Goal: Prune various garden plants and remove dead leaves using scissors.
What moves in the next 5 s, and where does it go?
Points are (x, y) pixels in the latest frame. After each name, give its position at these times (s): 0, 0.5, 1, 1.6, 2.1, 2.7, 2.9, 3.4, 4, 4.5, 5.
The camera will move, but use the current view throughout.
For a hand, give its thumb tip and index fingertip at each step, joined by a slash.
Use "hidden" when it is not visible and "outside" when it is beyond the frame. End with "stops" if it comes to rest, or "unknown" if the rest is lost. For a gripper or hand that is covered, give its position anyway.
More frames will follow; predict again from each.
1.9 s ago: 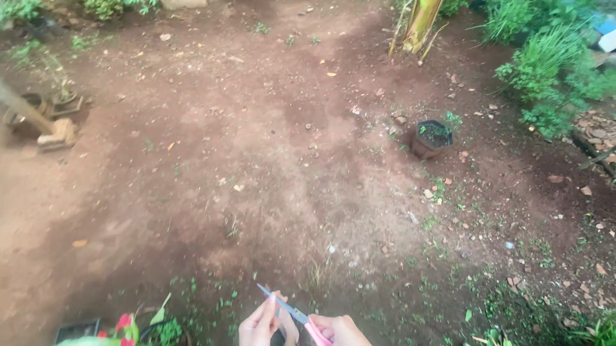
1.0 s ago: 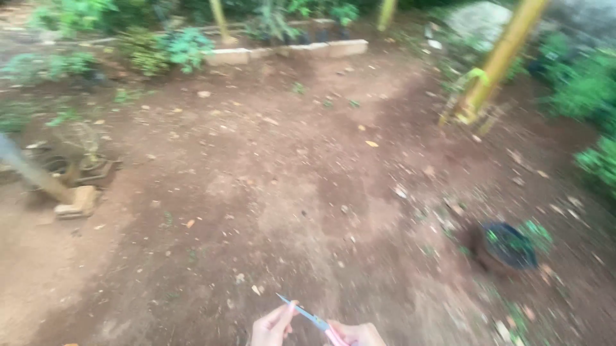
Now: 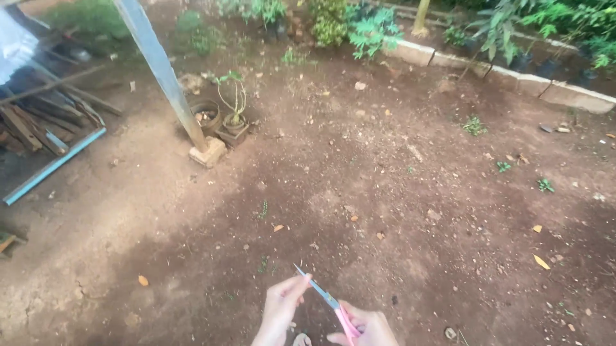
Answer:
pink-handled scissors: (331, 302) (297, 214) (272, 148) (253, 71) (274, 26) outside outside outside outside outside outside
left hand: (305, 281)/(309, 283) (272, 208)/(274, 209) (249, 151)/(252, 154) (234, 67)/(237, 70) (258, 27)/(262, 31) (250, 1)/(252, 4) outside outside outside outside outside
right hand: (332, 337)/(337, 302) (306, 222)/(302, 218) (282, 156)/(272, 147) (256, 77)/(257, 72) (275, 30)/(276, 29) outside/(268, 1) outside outside outside outside outside

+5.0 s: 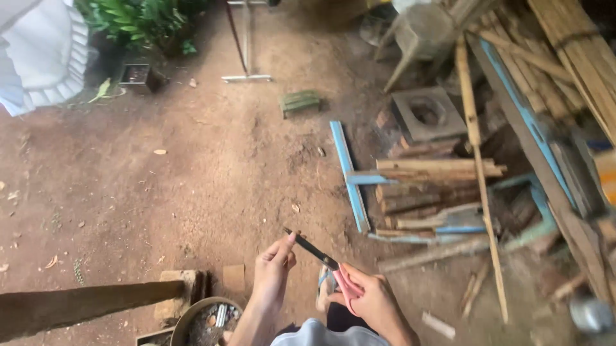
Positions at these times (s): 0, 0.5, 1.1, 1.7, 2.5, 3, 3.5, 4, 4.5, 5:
pink-handled scissors: (331, 264) (333, 158) (311, 41) outside outside outside outside outside outside outside
left hand: (291, 239)/(299, 243) (296, 143)/(302, 145) (283, 24)/(290, 31) outside outside outside outside outside outside outside
right hand: (333, 295)/(341, 265) (342, 172)/(341, 156) (314, 48)/(314, 46) outside outside outside outside outside outside outside

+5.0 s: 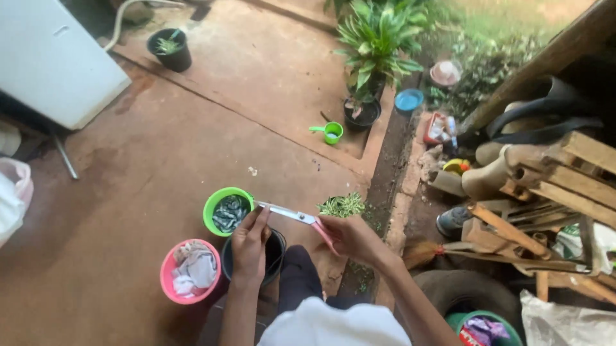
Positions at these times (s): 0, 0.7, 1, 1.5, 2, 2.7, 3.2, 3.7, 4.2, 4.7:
pink-handled scissors: (308, 219) (275, 68) (267, 18) outside outside outside (318, 33) (332, 59) (337, 64) (344, 63)
left hand: (265, 214)/(267, 207) (247, 65)/(252, 64) (241, 13)/(245, 13) outside outside outside (327, 23)/(327, 26) (340, 48)/(342, 53) (343, 51)/(345, 54) (349, 53)/(352, 50)
right hand: (320, 243)/(313, 225) (277, 86)/(278, 72) (270, 32)/(273, 24) outside outside outside (310, 30)/(315, 34) (324, 57)/(327, 61) (329, 65)/(331, 69) (341, 65)/(339, 64)

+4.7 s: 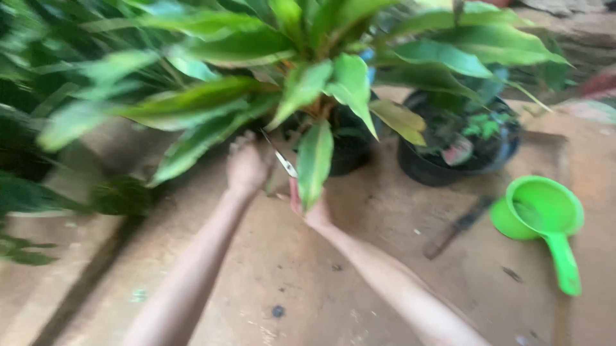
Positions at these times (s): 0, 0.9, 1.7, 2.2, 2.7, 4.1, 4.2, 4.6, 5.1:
pink-handled scissors: (292, 173) (333, 173) (327, 160) (315, 157) (319, 150) (319, 144) (319, 146) (319, 147) (354, 182)
shriveled dark brown leaf: hidden hidden hidden hidden hidden hidden hidden (230, 171) (256, 236)
left hand: (275, 149)/(259, 143) (256, 102)/(260, 94) (299, 117)/(303, 114) (304, 126)/(306, 124) (298, 122)/(300, 119) (298, 121)/(297, 120) (296, 123)/(298, 123) (270, 145)/(281, 148) (301, 180)/(305, 187)
right hand: (294, 185)/(291, 189) (323, 200)/(336, 192) (324, 199)/(339, 208) (317, 185)/(326, 198) (330, 176)/(328, 188) (309, 153)/(327, 124) (304, 159)/(322, 130) (319, 171)/(328, 176) (349, 200)/(350, 195)

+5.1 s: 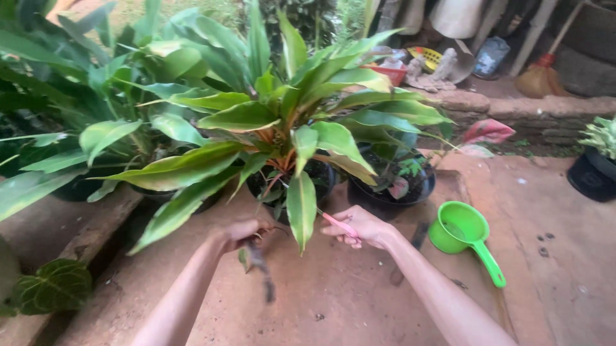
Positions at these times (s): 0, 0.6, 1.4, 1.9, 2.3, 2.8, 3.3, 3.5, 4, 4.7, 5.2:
pink-handled scissors: (325, 216) (355, 213) (361, 199) (357, 201) (336, 198) (324, 199) (317, 206) (325, 209) (343, 203) (344, 219) (348, 218)
shriveled dark brown leaf: (262, 269) (358, 257) (374, 251) stops
yellowed leaf with a dark tip: (348, 167) (348, 167) (348, 167) (362, 171) (363, 172) (355, 181) (369, 203) (359, 223) (326, 290) (341, 278) (337, 270)
left hand: (269, 226)/(274, 232) (323, 236)/(326, 239) (311, 160)/(317, 158) (323, 166)/(327, 184) (325, 177)/(328, 176) (294, 199)/(306, 193) (288, 215)/(294, 202) (294, 211)/(292, 205) (317, 259)/(320, 260) (316, 256)/(323, 255) (318, 249)/(322, 254)
right hand: (325, 232)/(323, 229) (359, 224)/(352, 228) (367, 210)/(355, 213) (368, 200)/(349, 214) (341, 189)/(332, 208) (310, 182)/(314, 198) (305, 189)/(310, 197) (320, 192)/(321, 201) (346, 210)/(349, 224) (348, 229)/(344, 232) (349, 231)/(354, 237)

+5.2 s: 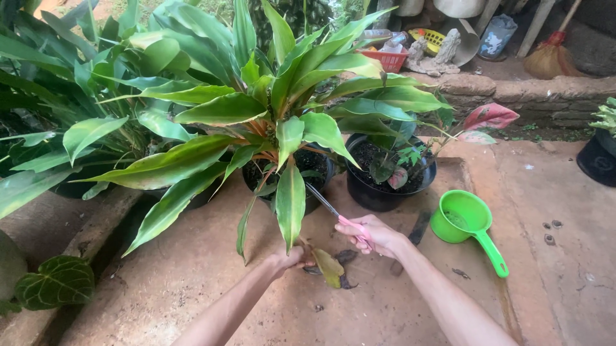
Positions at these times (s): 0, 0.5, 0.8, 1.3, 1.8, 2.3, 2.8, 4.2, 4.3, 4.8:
pink-handled scissors: (337, 215) (351, 199) (362, 197) (351, 198) (354, 203) (347, 206) (347, 201) (363, 212) (359, 212) (351, 195)
long green leaf with a brown tip: (348, 64) (348, 64) (348, 64) (348, 64) (348, 64) (348, 67) (345, 81) (314, 178) (315, 181) (302, 189)
left hand: (309, 246)/(314, 251) (330, 229)/(330, 232) (366, 137)/(361, 132) (304, 107)/(298, 68) (340, 113)/(337, 105) (380, 74)/(380, 73) (352, 93)/(358, 94) (314, 205)/(319, 204) (314, 211)/(319, 210) (301, 226)/(307, 211)
right hand: (337, 229)/(343, 235) (358, 207)/(347, 216) (373, 203)/(357, 212) (363, 203)/(345, 214) (364, 208)/(348, 216) (355, 210)/(342, 220) (358, 208)/(343, 216) (379, 222)/(364, 222) (379, 227)/(364, 221) (375, 215)/(355, 198)

